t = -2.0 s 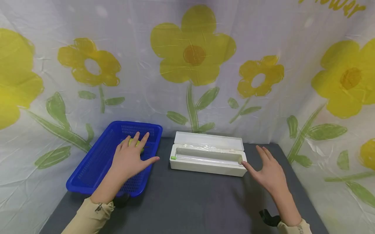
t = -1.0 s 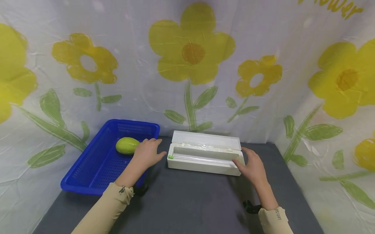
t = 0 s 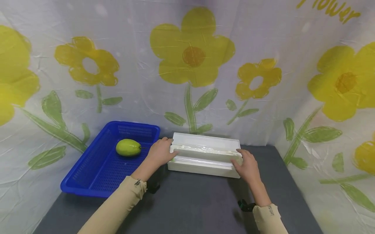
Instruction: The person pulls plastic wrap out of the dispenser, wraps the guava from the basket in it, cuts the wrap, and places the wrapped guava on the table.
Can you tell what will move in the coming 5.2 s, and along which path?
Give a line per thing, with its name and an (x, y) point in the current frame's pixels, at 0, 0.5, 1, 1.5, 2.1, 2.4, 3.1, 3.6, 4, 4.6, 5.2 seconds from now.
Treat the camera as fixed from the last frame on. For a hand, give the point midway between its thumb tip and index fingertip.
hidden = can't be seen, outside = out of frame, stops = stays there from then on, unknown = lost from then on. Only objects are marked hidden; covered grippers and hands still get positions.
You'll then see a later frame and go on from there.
left hand: (172, 147) (176, 146) (177, 146) (176, 146) (176, 146) (176, 145) (175, 146) (176, 146) (176, 144) (176, 142) (176, 139)
right hand: (231, 155) (230, 155) (231, 153) (229, 151) (228, 150) (228, 148) (226, 150) (227, 151) (229, 152) (232, 150) (235, 145)

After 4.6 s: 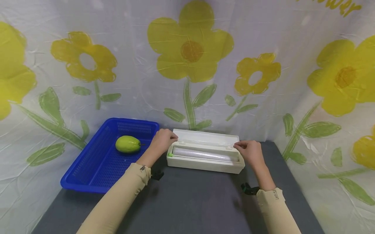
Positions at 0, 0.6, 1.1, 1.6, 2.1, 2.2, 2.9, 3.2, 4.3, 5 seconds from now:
clear plastic wrap: (206, 145) (207, 142) (207, 141) (207, 140) (208, 139) (208, 139) (208, 138) (208, 138) (208, 136) (209, 135)
left hand: (175, 139) (175, 136) (176, 134) (176, 132) (177, 131) (177, 130) (177, 128) (177, 126) (177, 123) (177, 121)
right hand: (231, 146) (234, 141) (235, 137) (235, 136) (236, 134) (236, 134) (237, 133) (237, 132) (239, 129) (241, 126)

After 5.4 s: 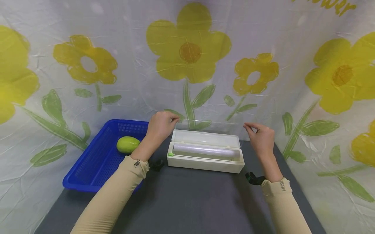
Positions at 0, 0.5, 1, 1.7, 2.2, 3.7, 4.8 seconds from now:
clear plastic wrap: (209, 134) (209, 133) (209, 132) (209, 130) (209, 129) (209, 127) (210, 125)
left hand: (176, 120) (176, 118) (176, 115) (176, 113) (176, 111) (175, 105) (175, 101)
right hand: (240, 124) (241, 122) (242, 119) (244, 117) (244, 115) (247, 108) (251, 105)

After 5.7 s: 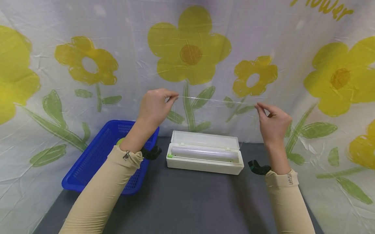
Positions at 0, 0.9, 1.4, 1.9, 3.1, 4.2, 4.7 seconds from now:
clear plastic wrap: (211, 123) (211, 121) (212, 120) (212, 118) (214, 135) (214, 178) (214, 196)
left hand: (176, 97) (175, 92) (175, 89) (174, 86) (169, 114) (159, 191) (162, 232)
right hand: (253, 103) (256, 98) (258, 97) (260, 95) (267, 122) (277, 188) (279, 221)

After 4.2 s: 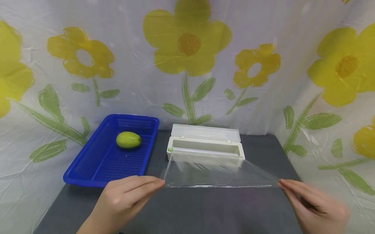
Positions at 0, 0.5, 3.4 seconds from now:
clear plastic wrap: (213, 172) (214, 190) (206, 196)
left hand: (157, 186) (161, 226) outside
right hand: (278, 182) (279, 214) outside

